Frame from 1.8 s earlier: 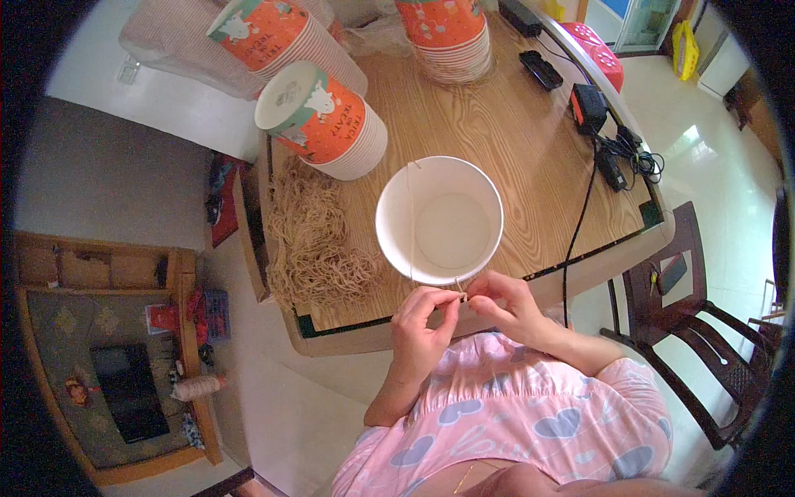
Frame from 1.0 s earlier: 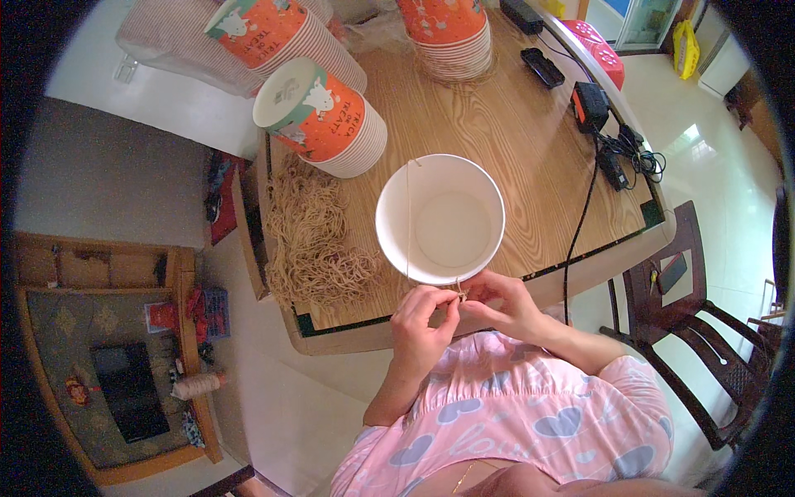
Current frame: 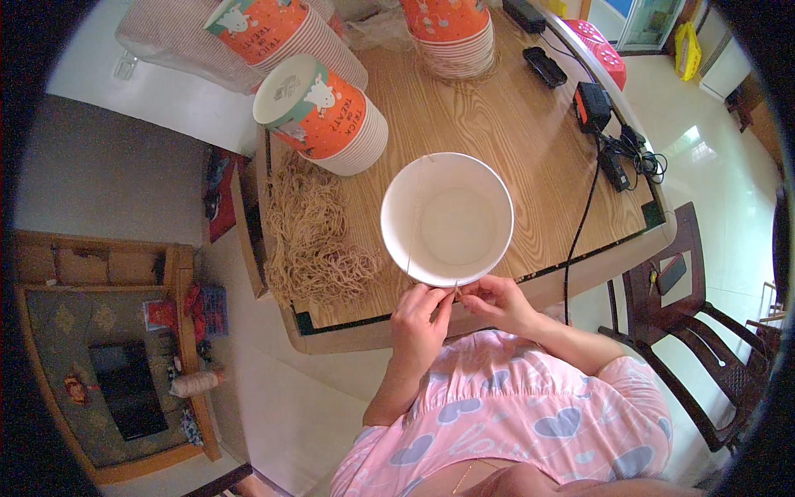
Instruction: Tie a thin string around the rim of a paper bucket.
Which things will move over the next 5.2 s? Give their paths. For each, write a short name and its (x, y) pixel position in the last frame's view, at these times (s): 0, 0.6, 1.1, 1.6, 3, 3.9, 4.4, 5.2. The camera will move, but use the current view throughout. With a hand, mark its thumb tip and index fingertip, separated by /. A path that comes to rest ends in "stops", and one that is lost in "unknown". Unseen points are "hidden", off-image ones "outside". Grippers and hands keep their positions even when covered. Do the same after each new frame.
orange Halloween paper bucket: (447, 219) (438, 215) (443, 212) (442, 212) (442, 216) (443, 216) (431, 217) (429, 220)
right hand: (465, 301)/(460, 295) (467, 310)/(464, 306) (468, 308)/(467, 302) (464, 306)/(466, 301) (469, 282)/(463, 284) (462, 290)/(456, 286) (469, 278)/(462, 279) (463, 289)/(458, 285)

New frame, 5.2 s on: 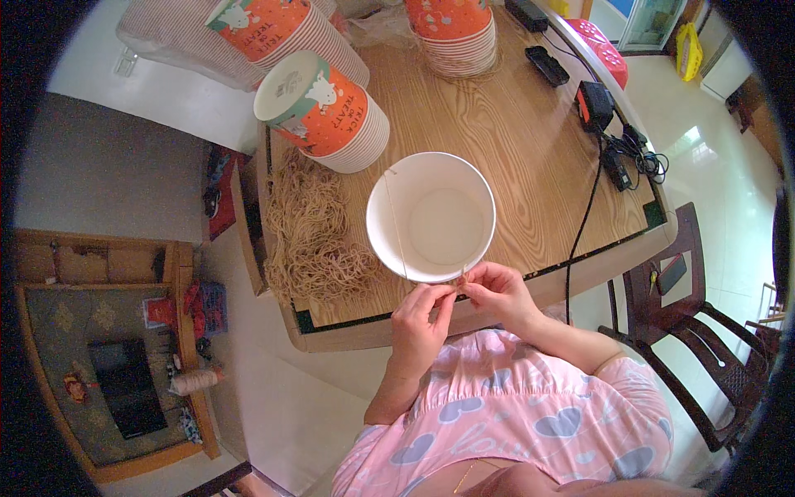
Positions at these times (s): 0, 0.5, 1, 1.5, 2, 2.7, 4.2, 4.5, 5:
orange Halloween paper bucket: (431, 217) (435, 214) (447, 210) (448, 209) (449, 209) (449, 209) (440, 201) (436, 204) (432, 204)
thin twine string: (401, 251) (400, 247) (407, 243) (409, 242) (409, 243) (409, 242) (416, 238) (406, 238) (406, 237)
right hand: (465, 288)/(460, 283) (468, 286)/(464, 284) (464, 294)/(460, 290) (467, 290)/(465, 288) (463, 283)/(457, 278) (458, 286)/(454, 282) (468, 263)/(468, 268) (462, 271)/(462, 272) (464, 261)/(465, 265)

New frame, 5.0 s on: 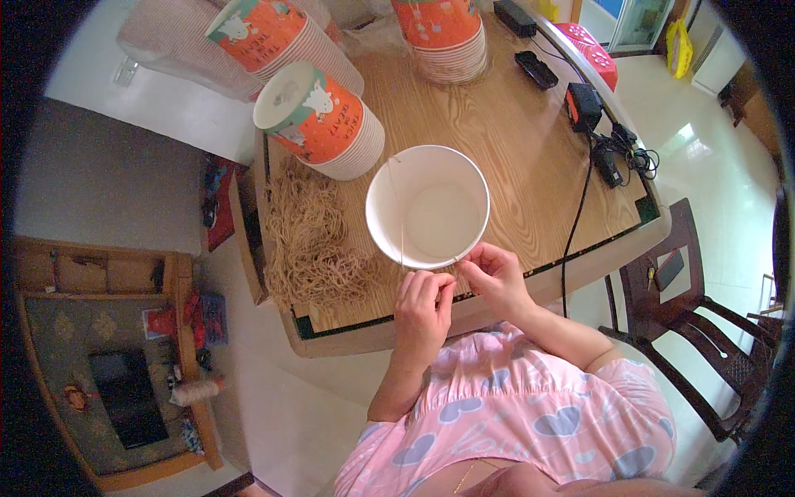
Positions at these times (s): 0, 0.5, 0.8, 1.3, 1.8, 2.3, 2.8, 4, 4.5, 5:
orange Halloween paper bucket: (427, 206) (426, 207) (425, 208) (427, 204) (429, 205) (428, 201) (420, 203) (464, 240) stops
thin twine string: (402, 240) (399, 243) (398, 243) (399, 239) (397, 240) (409, 236) (410, 220) (454, 240) (458, 232) (458, 228)
left hand: (452, 285)/(447, 283) (460, 287)/(455, 283) (460, 287)/(455, 285) (448, 285)/(445, 282) (450, 288)/(447, 284) (457, 293)/(452, 291) (433, 296)/(435, 289) (429, 255)/(424, 249) (432, 258)/(424, 248) (425, 253)/(419, 247)
right hand: (460, 262)/(461, 265) (459, 270)/(461, 260) (456, 267)/(461, 262) (468, 263)/(469, 261) (454, 269)/(451, 267) (456, 256)/(454, 267) (428, 219)/(407, 212) (448, 238)/(452, 233) (461, 228)/(462, 222) (457, 228)/(464, 220)

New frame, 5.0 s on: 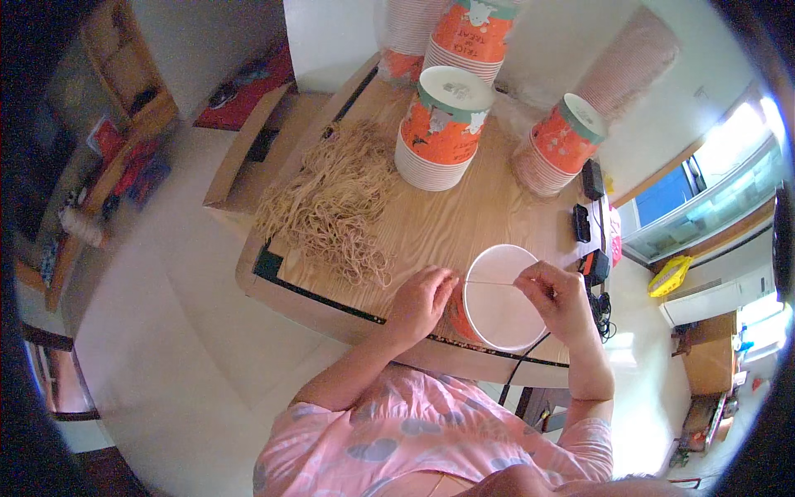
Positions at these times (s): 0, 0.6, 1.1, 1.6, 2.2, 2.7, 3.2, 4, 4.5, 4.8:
orange Halloween paper bucket: (503, 298) (492, 308) (509, 295) (619, 107) (584, 119) (576, 129) stops
thin twine string: (504, 285) (541, 284) (536, 283) hidden hidden hidden hidden hidden hidden hidden
left hand: (455, 286)/(449, 278) (454, 301)/(460, 275) (463, 320)/(485, 293) (463, 281)/(467, 269) (463, 289)/(466, 280) (462, 292)/(466, 283) (462, 294)/(466, 285) (405, 168)/(400, 161) (401, 151)/(400, 152) (400, 149)/(400, 152)
right hand: (519, 285)/(521, 283) (551, 289)/(551, 284) (555, 280)/(547, 244) (650, 145)/(659, 121) (617, 140)/(619, 119) (606, 149)/(607, 129) (599, 152)/(601, 132) (505, 169)/(504, 160) (481, 155)/(477, 160) (481, 156)/(477, 162)

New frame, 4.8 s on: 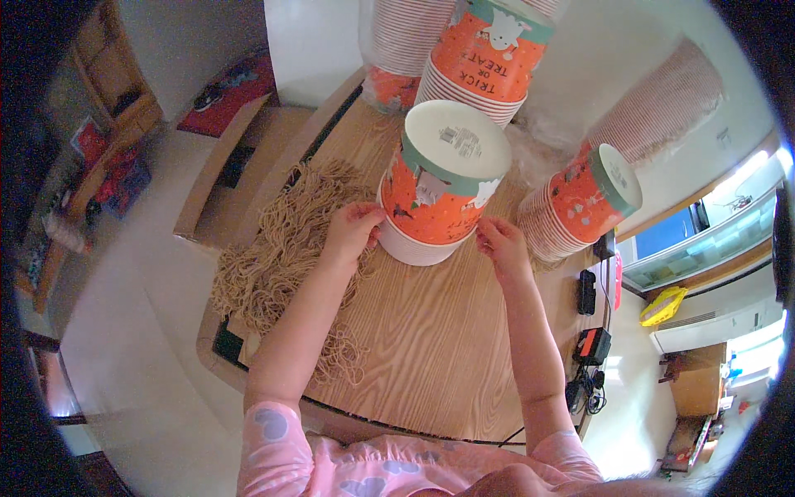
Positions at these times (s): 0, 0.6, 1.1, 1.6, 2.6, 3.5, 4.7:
orange Halloween paper bucket: (443, 171) (465, 151) (453, 345) (452, 379) (487, 413) (469, 423) (497, 466)
thin twine string: hidden hidden hidden hidden hidden (337, 342) (440, 476)
left hand: (380, 210)/(381, 212) (382, 183)/(382, 189) (372, 287)/(397, 274) (389, 350)/(394, 332) (414, 399)/(414, 364) (336, 331)/(331, 328) (423, 482)/(421, 474)
right hand: (482, 219)/(477, 224) (498, 203)/(492, 198) (507, 328)/(504, 297) (493, 384)/(499, 362) (502, 415)/(534, 385) (492, 435)/(482, 438) (453, 484)/(457, 472)

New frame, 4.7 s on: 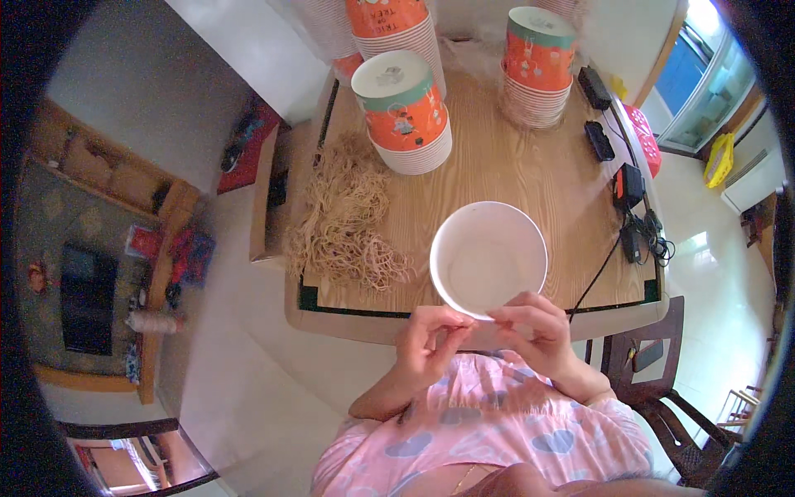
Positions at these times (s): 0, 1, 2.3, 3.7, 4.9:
orange Halloween paper bucket: (488, 260) (487, 259) (469, 280) stops
thin twine string: (479, 322) (498, 277) (425, 247) stops
left hand: (466, 332)/(455, 316) (487, 296)/(487, 289) (498, 246)/(495, 246) (507, 253)/(509, 249) (497, 248)/(493, 250)
right hand: (501, 335)/(495, 314) (515, 242)/(525, 231) (518, 245)/(512, 240) (519, 257)/(525, 255) (516, 237)/(509, 236)

